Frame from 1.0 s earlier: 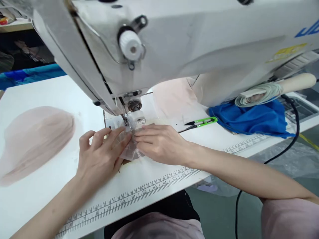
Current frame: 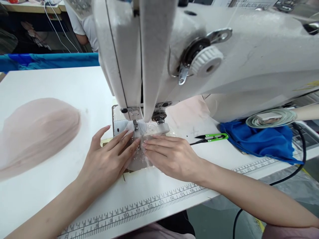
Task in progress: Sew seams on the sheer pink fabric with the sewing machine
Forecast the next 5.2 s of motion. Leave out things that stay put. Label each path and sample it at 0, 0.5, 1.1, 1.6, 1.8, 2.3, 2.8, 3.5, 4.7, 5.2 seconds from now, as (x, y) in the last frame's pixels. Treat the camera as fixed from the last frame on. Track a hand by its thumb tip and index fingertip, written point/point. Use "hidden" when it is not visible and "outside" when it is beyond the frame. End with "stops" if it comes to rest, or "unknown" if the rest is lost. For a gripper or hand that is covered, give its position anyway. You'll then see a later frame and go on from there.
sheer pink fabric piece: (140, 144) (139, 142) (137, 136) (137, 138) (137, 138) (137, 136) (136, 130) (134, 128) (118, 141) (124, 171)
left hand: (131, 149)/(142, 140) (130, 150)/(139, 140) (128, 147)/(137, 138) (131, 154)/(139, 145) (132, 159)/(138, 148) (130, 153)/(137, 144) (131, 150)/(138, 137) (133, 149)/(136, 137) (133, 162)/(136, 155) (123, 153)/(119, 156)
right hand: (151, 150)/(145, 153) (148, 148)/(142, 148) (147, 145)/(142, 145) (148, 147)/(142, 147) (148, 152)/(143, 150) (146, 148)/(141, 144) (150, 139)/(140, 137) (150, 137)/(141, 135) (158, 128)/(149, 125) (141, 147)/(142, 141)

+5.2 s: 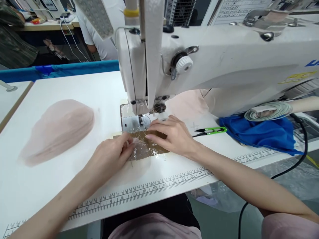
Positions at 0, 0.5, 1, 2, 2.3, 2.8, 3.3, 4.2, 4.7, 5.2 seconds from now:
sheer pink fabric piece: (133, 156) (132, 161) (136, 156) (137, 155) (138, 154) (139, 154) (140, 158) (142, 150) (142, 146) (142, 142)
left hand: (132, 141)/(128, 145) (132, 146)/(134, 137) (133, 139)/(137, 137) (140, 142)/(140, 144) (140, 142)/(138, 146) (140, 143)/(138, 146) (144, 148)/(145, 141) (137, 146)/(149, 139) (139, 141)/(148, 133) (139, 138)/(146, 130)
right hand: (146, 136)/(147, 133) (146, 146)/(146, 147) (149, 145)/(144, 140) (147, 142)/(145, 142) (146, 143)/(144, 142) (147, 144)/(144, 143) (151, 146)/(149, 149) (151, 132)/(149, 135) (152, 138)/(146, 132) (151, 135)/(146, 129)

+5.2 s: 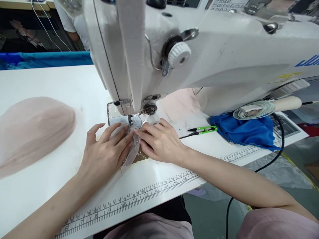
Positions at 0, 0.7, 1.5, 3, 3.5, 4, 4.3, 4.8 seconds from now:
sheer pink fabric piece: (132, 146) (132, 146) (131, 141) (133, 141) (131, 133) stops
left hand: (128, 142)/(136, 132) (129, 141)/(136, 131) (118, 142)/(125, 148) (127, 147)/(138, 138) (125, 139)/(136, 129) (125, 145)/(136, 136) (124, 144)/(135, 134) (124, 140)/(135, 132)
right hand: (142, 138)/(137, 131) (141, 137)/(136, 129) (141, 135)/(137, 137) (144, 137)/(141, 142) (142, 131)/(136, 132) (139, 137)/(135, 132) (139, 137)/(135, 131) (140, 135)/(135, 129)

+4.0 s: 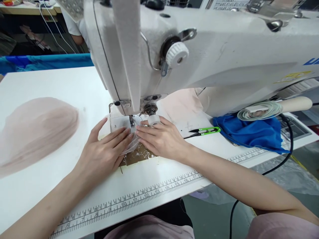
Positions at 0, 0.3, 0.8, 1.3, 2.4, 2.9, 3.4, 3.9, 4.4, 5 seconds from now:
sheer pink fabric piece: (133, 134) (132, 134) (132, 133) (132, 133) (134, 139) (127, 141) (134, 133) (135, 132) stops
left hand: (125, 145)/(136, 136) (124, 144)/(136, 135) (125, 140)/(136, 132) (125, 138)/(135, 130) (126, 143)/(124, 132) (114, 134)/(129, 129) (119, 139)/(135, 132) (120, 142)/(135, 132) (122, 143)/(138, 132) (124, 143)/(136, 131)
right hand: (140, 137)/(136, 132) (139, 137)/(136, 131) (140, 135)/(135, 129) (140, 134)/(136, 127) (146, 132)/(137, 133) (131, 151)/(134, 144) (136, 138)/(137, 126) (135, 138)/(137, 124) (136, 137)/(135, 123) (139, 143)/(136, 135)

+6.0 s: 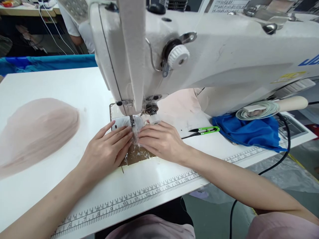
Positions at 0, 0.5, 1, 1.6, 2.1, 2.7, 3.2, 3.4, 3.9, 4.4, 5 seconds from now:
sheer pink fabric piece: (135, 131) (136, 131) (136, 130) (135, 125) (134, 125) (133, 122) (132, 121) (132, 122) (150, 166) (145, 173) (143, 170)
left hand: (129, 143)/(135, 133) (129, 144)/(135, 134) (130, 143)/(135, 134) (129, 143)/(135, 132) (129, 143)/(135, 133) (129, 137)/(132, 126) (129, 136)/(130, 122) (128, 135)/(128, 123) (130, 151)/(135, 151) (129, 160)/(127, 160) (124, 156)/(123, 154)
right hand: (141, 139)/(139, 142) (143, 137)/(140, 143) (144, 137)/(140, 142) (142, 134)/(137, 136) (140, 139)/(136, 137) (138, 138)/(135, 131) (139, 135)/(137, 126) (140, 134)/(137, 126) (150, 161)/(139, 154) (143, 147)/(144, 146) (147, 139)/(146, 140)

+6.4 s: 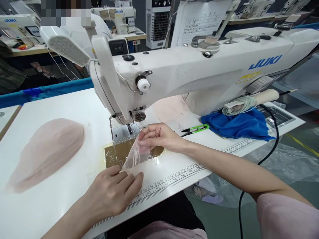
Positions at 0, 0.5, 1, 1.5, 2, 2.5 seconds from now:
sheer pink fabric piece: (136, 159) (136, 161) (139, 163) (141, 182) (131, 179) (128, 181)
left hand: (134, 179)/(141, 177) (136, 182)/(144, 178) (145, 198)/(152, 183) (132, 156)/(136, 149) (133, 167)/(124, 168) (120, 175)/(117, 171)
right hand: (141, 144)/(139, 140) (141, 144)/(139, 140) (141, 147)/(139, 142) (145, 163)/(138, 155) (146, 163)/(136, 153) (143, 164)/(129, 154)

